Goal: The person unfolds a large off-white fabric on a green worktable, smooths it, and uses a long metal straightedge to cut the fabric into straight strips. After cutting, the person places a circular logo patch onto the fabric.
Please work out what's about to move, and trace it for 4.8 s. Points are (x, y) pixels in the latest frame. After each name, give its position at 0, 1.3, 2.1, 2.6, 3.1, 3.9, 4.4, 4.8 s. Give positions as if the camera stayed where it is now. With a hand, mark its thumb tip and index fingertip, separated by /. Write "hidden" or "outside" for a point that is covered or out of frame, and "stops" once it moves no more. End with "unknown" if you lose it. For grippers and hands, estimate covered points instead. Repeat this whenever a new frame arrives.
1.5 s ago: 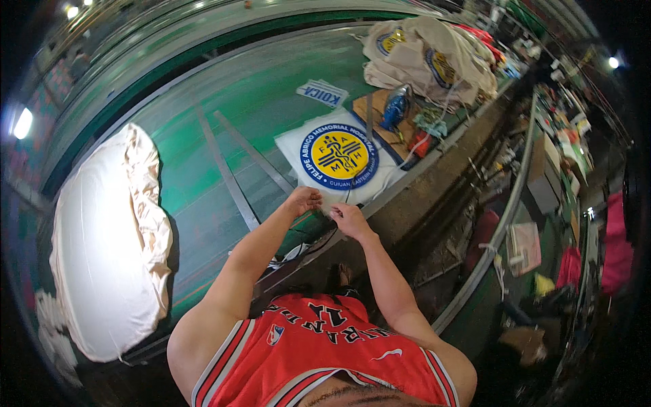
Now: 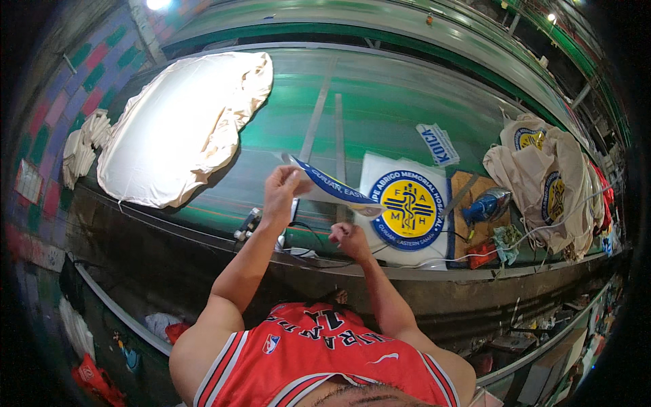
round blue and yellow logo transfer sheet: (334, 189) (179, 194) (95, 258) (97, 210) (96, 133) (150, 141) stops
long metal ruler: (340, 155) (298, 158) (162, 186) (160, 158) (163, 139) (169, 139) (174, 134) (175, 135)
left hand: (296, 172)/(298, 171) (164, 189)/(165, 185) (92, 259)/(93, 256) (93, 201)/(95, 200) (94, 147)/(96, 147) (143, 159)/(143, 157) (140, 156)/(137, 153) (138, 158)/(135, 151)
right hand: (334, 227)/(333, 229) (288, 199)/(290, 198) (171, 218)/(173, 216) (169, 203)/(172, 204) (162, 183)/(166, 184) (156, 181)/(159, 181) (157, 179)/(161, 177) (155, 160)/(164, 152)

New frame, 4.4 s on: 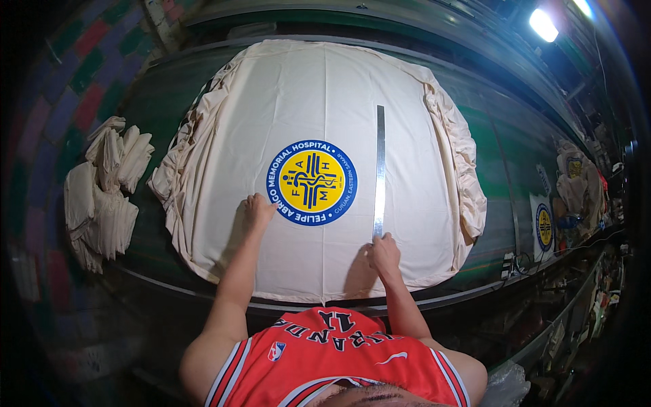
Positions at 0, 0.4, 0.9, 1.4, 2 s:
round blue and yellow logo transfer sheet: (311, 182) (312, 182) (314, 174) (324, 146) (328, 126)
left hand: (276, 206)/(260, 198) (282, 212)/(264, 199) (290, 208)/(271, 191) (311, 191)/(300, 178) (315, 171)/(303, 157)
right hand: (368, 247)/(376, 243) (342, 216)/(362, 202) (345, 191)/(352, 178) (348, 180)/(350, 170) (340, 171)/(345, 160)

